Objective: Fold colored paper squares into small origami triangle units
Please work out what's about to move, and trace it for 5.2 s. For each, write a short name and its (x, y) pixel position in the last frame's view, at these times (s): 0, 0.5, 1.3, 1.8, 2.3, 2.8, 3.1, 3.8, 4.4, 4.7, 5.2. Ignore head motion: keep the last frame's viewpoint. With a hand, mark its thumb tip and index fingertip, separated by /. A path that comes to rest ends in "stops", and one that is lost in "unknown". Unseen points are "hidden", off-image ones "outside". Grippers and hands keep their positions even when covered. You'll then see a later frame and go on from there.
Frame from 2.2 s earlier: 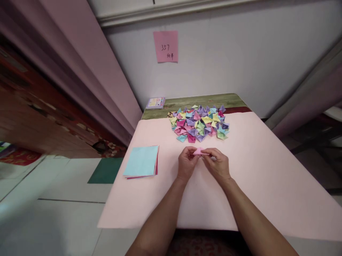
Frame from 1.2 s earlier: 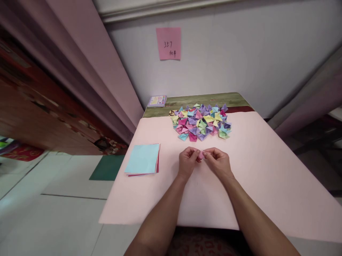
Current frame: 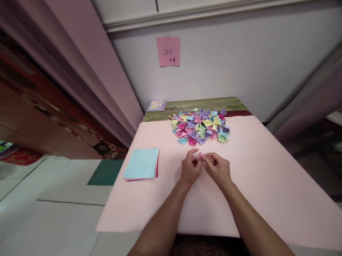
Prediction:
left hand: (203, 160)/(199, 151) (203, 157)/(204, 160) (204, 159)/(201, 156) (202, 160)/(203, 160) (203, 159)/(201, 154) (201, 158)/(202, 159) (200, 160)/(200, 163) (193, 154)/(196, 157) (204, 161)/(203, 161) (201, 161)/(201, 161) (198, 162)/(203, 162)
right hand: (204, 158)/(204, 158) (208, 155)/(209, 160) (204, 157)/(204, 156) (206, 157)/(204, 158) (204, 159)/(202, 153) (204, 158)/(202, 158) (204, 160)/(201, 161) (205, 158)/(202, 157) (207, 157)/(207, 156) (209, 157)/(207, 158) (211, 159)/(205, 158)

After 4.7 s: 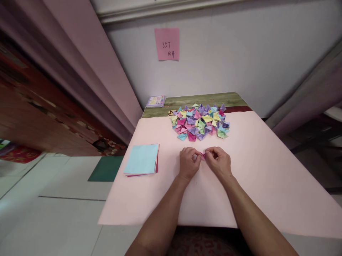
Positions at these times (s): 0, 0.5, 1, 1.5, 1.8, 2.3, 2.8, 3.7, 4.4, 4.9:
left hand: (200, 156)/(200, 156) (197, 158)/(202, 157) (200, 159)/(202, 158) (200, 158)/(199, 159) (196, 156)/(198, 160) (201, 158)/(202, 159) (201, 158)/(199, 159) (198, 153)/(198, 155) (164, 145)/(165, 142) (157, 161)/(149, 158)
right hand: (208, 152)/(206, 153) (210, 154)/(204, 154) (206, 156)/(202, 154) (206, 161)/(203, 159) (205, 158)/(204, 161) (204, 159)/(203, 160) (205, 159)/(201, 160) (218, 157)/(215, 151) (224, 163)/(220, 162) (224, 165)/(220, 163)

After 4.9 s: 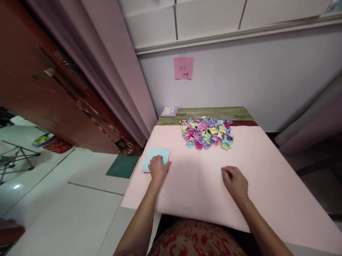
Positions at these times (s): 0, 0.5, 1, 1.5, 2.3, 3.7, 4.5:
light blue paper square: (156, 158) (155, 157) (154, 157) (155, 158) (208, 167) (206, 168) (204, 166)
left hand: (169, 162)/(163, 159) (163, 159)/(162, 161) (160, 161)/(160, 163) (160, 157)/(157, 166) (202, 175)/(204, 177) (193, 174)/(196, 170) (200, 174)/(205, 173)
right hand: (225, 172)/(223, 170) (225, 172)/(223, 171) (225, 171)/(223, 170) (225, 172)/(223, 171) (224, 174)/(223, 163) (216, 171)/(216, 166) (209, 169)/(214, 162)

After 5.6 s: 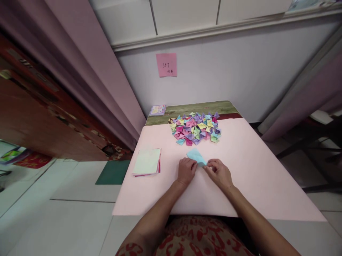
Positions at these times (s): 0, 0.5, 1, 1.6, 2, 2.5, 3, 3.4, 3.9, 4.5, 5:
left hand: (197, 165)/(198, 165) (195, 163)/(190, 154) (195, 164)/(188, 151) (195, 164)/(189, 152) (199, 163)/(196, 158) (195, 157)/(194, 157) (197, 170)/(197, 169) (196, 169)/(196, 170) (196, 169)/(198, 169) stops
right hand: (206, 167)/(207, 169) (203, 162)/(205, 158) (199, 163)/(204, 160) (200, 164)/(203, 163) (200, 159)/(204, 155) (201, 161)/(204, 158) (204, 171)/(202, 165) (203, 163)/(204, 163) (202, 160)/(204, 161) (202, 161)/(198, 156) (200, 161)/(196, 157)

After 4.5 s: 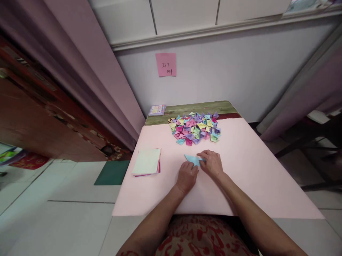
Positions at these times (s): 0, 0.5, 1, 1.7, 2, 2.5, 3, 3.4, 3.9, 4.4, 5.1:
left hand: (198, 170)/(199, 170) (197, 171)/(199, 170) (198, 171)/(200, 170) (194, 168)/(193, 163) (196, 166)/(192, 157) (195, 166)/(195, 156) (196, 165)/(196, 158) (205, 166)/(202, 162) (192, 161)/(191, 163) (191, 164)/(191, 158) (189, 164)/(192, 162)
right hand: (202, 160)/(198, 155) (200, 161)/(195, 157) (200, 162)/(198, 162) (198, 163)/(198, 164) (200, 161)/(200, 161) (199, 166)/(198, 167) (204, 161)/(202, 155) (203, 159)/(203, 161) (201, 159)/(201, 163) (201, 163)/(200, 157) (203, 163)/(203, 153)

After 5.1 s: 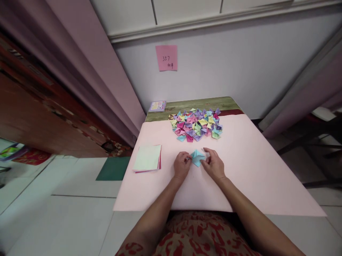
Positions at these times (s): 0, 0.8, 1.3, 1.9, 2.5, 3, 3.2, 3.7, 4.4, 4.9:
right hand: (204, 160)/(204, 150) (202, 160)/(200, 155) (199, 158)/(196, 157) (198, 158)/(196, 155) (200, 159)/(196, 159) (200, 161)/(196, 161) (200, 164)/(195, 161) (202, 165)/(197, 161) (197, 167)/(198, 157) (199, 160)/(197, 158)

